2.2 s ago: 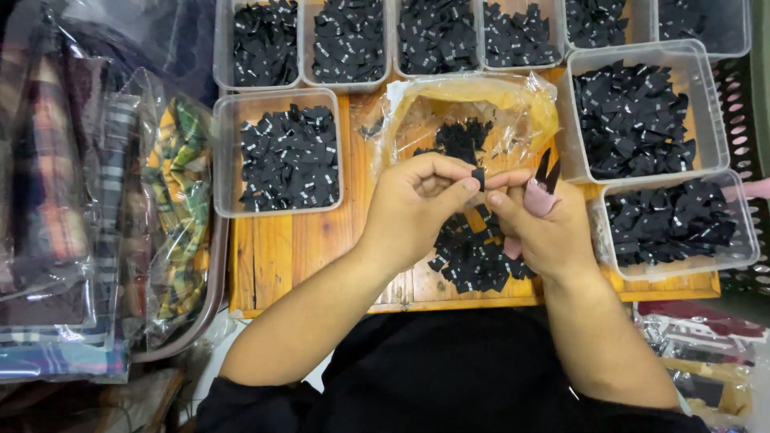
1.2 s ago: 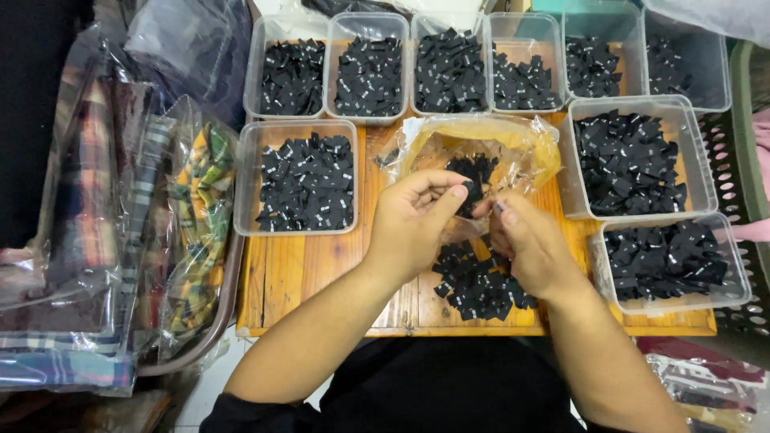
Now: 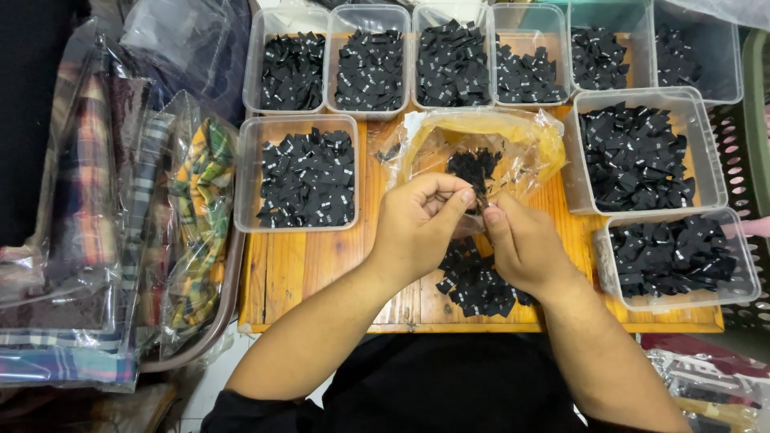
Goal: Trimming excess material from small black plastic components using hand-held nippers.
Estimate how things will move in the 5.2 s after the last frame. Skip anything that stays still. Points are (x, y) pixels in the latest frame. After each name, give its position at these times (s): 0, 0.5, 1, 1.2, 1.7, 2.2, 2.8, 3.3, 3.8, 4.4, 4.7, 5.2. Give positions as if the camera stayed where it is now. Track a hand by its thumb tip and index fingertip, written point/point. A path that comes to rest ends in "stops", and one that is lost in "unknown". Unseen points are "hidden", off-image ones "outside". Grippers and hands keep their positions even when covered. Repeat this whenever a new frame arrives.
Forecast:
pink-handled thread nippers: (486, 207) (486, 206) (485, 206) (488, 205) (486, 207) (488, 205) (526, 216) (528, 220) (511, 218) (532, 211) stops
small black label piece: (474, 192) (474, 193) (474, 193) (474, 194) (475, 196) (477, 197) (478, 193) (489, 202) (486, 201) stops
left hand: (472, 192)/(479, 192) (469, 190)/(474, 190) (467, 190)/(472, 188) (466, 187)/(471, 185) (476, 197)/(480, 196) (471, 193)/(476, 192) (476, 195)/(476, 174) (487, 203)/(484, 177) (474, 210)/(496, 199) (473, 198)/(479, 186) (473, 204)/(477, 194) (477, 199)/(481, 189)
right hand: (496, 209)/(487, 229) (490, 209)/(485, 230) (490, 206)/(489, 229) (499, 207)/(492, 233) (494, 209)/(489, 233) (498, 205)/(492, 232) (492, 216)/(498, 211) (476, 215)/(485, 203) (476, 218)/(488, 232) (492, 209)/(488, 198) (491, 208)/(489, 199) (489, 203)/(488, 195)

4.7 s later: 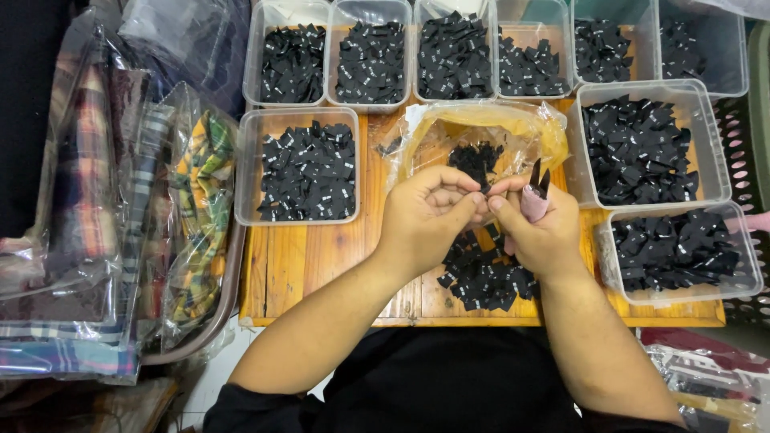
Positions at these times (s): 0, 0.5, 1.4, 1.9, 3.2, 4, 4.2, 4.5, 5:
pink-handled thread nippers: (534, 201) (532, 201) (576, 190) (536, 225) (565, 219) (557, 190) (551, 193) (546, 194) (510, 199)
small black label piece: (485, 190) (488, 188) (349, 171) hidden hidden hidden hidden hidden hidden
small black label piece: hidden hidden hidden hidden hidden (494, 190) (493, 190) (485, 189) (480, 179)
left hand: (475, 195)/(479, 185) (479, 190)/(483, 180) (343, 175)/(343, 168) (390, 157)/(396, 147) (446, 200)/(453, 185) (484, 188)/(490, 179) (483, 187)/(489, 180) (491, 194)/(492, 171) (477, 181)/(484, 174)
right hand: (493, 199)/(491, 190) (491, 194)/(491, 186) (539, 183)/(532, 175) (521, 236)/(530, 235) (531, 215)/(532, 225) (510, 189)/(507, 183) (504, 196)/(504, 186) (499, 192)/(501, 187) (507, 202)/(483, 201)

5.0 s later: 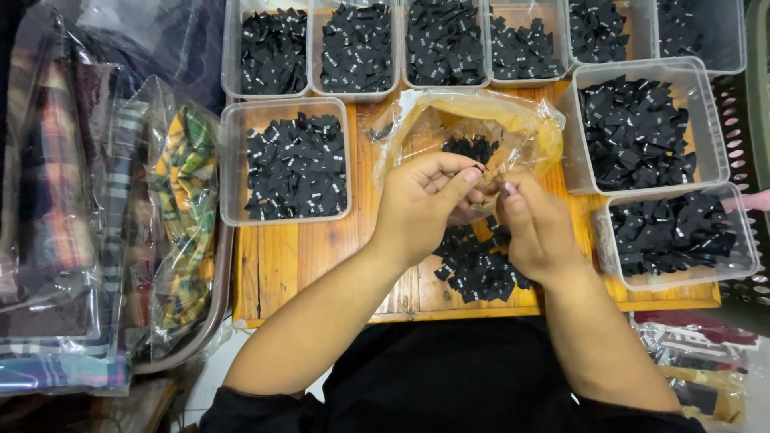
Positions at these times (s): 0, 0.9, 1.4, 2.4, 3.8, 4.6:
pink-handled thread nippers: (509, 189) (499, 192) (496, 191) (521, 182) (495, 190) (493, 191)
small black label piece: (479, 170) (477, 169) (476, 168) (464, 165) (477, 169) (483, 174)
left hand: (476, 173)/(482, 165) (474, 174)/(479, 168) (474, 173)/(478, 167) (460, 170)/(460, 150) (475, 171)/(476, 166) (479, 176)/(482, 168)
right hand: (506, 193)/(481, 192) (503, 199)/(496, 203) (501, 196)/(494, 206) (529, 185)/(500, 197) (503, 196)/(484, 212) (503, 195)/(488, 214)

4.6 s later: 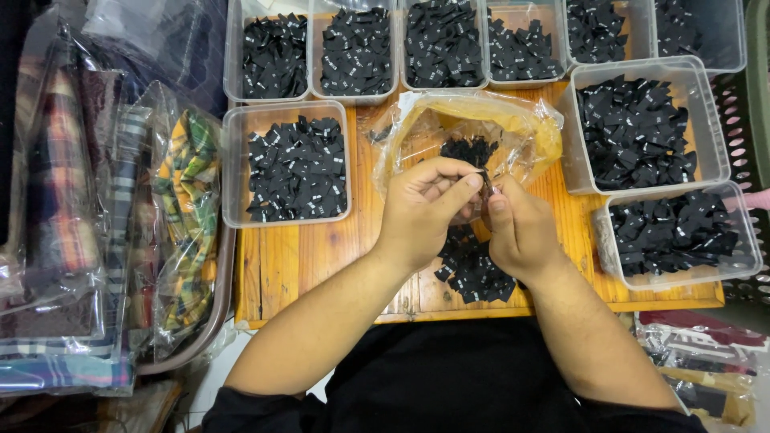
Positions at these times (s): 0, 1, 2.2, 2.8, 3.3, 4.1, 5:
pink-handled thread nippers: (492, 191) (490, 190) (488, 189) (487, 189) (481, 190) (553, 166) (528, 223)
small black label piece: (481, 174) (479, 172) (479, 175) (478, 175) (471, 178) (468, 168) (355, 148)
left hand: (477, 177)/(480, 169) (475, 174)/(478, 168) (477, 177)/(479, 171) (478, 179)/(478, 175) (468, 178)/(470, 178) (456, 170)/(466, 163) (350, 157)/(348, 132)
right hand: (502, 195)/(487, 215) (499, 195)/(489, 217) (494, 194)/(487, 214) (494, 195)/(489, 215) (487, 192)/(486, 217) (558, 170)/(536, 177) (519, 230)/(522, 222)

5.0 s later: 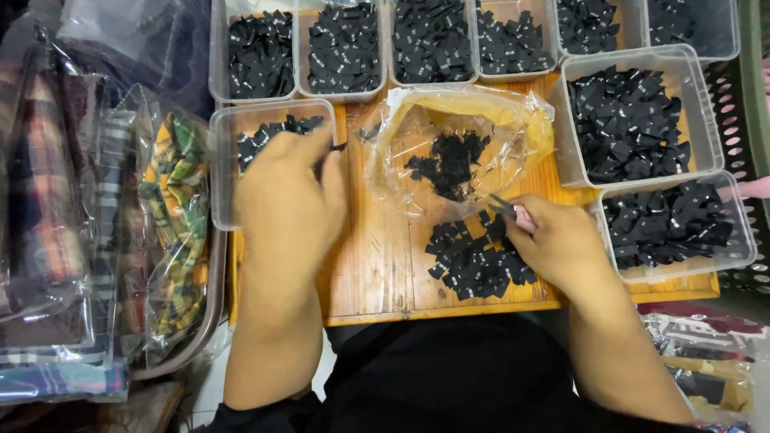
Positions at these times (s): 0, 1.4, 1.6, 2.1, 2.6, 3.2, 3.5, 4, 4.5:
pink-handled thread nippers: (520, 216) (504, 202) (495, 203) (506, 200) (527, 205) (519, 203) (541, 210) (533, 225) (443, 250)
left hand: (333, 155)/(331, 130) (332, 136)/(333, 104) (335, 136)/(337, 107) (345, 137)/(340, 102) (461, 198)/(473, 182) (483, 215)/(489, 210) (477, 214)/(478, 212) (474, 227)/(481, 230) (377, 270)/(381, 266)
right hand: (510, 224)/(513, 216) (500, 213)/(506, 204) (494, 216)/(504, 200) (501, 213)/(520, 216) (507, 208)/(503, 229) (492, 206)/(490, 221) (503, 215)/(497, 207) (486, 228)/(485, 221) (407, 258)/(405, 256)

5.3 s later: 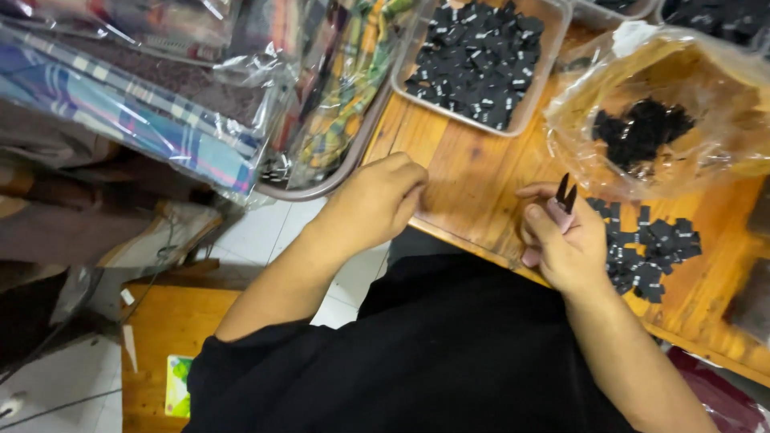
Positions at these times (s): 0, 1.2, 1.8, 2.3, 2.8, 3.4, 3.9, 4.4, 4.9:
pink-handled thread nippers: (559, 213) (556, 216) (555, 215) (555, 216) (580, 252) (659, 233) (732, 240) (756, 232) outside
small black label piece: hidden hidden hidden hidden hidden hidden (681, 223) (704, 199) outside
left hand: (418, 188)/(427, 181) (402, 217)/(407, 214) (392, 216)/(401, 213) (395, 216)/(399, 218) (507, 246)/(515, 225) (612, 221)/(621, 220) (687, 223)/(700, 219) (720, 199)/(722, 178) outside
right hand: (529, 206)/(521, 193) (535, 209)/(520, 203) (532, 211)/(521, 200) (530, 209)/(520, 203) (589, 243)/(550, 236) (650, 237)/(648, 213) (680, 228)/(686, 211) (689, 214)/(704, 202) (749, 154)/(756, 143)

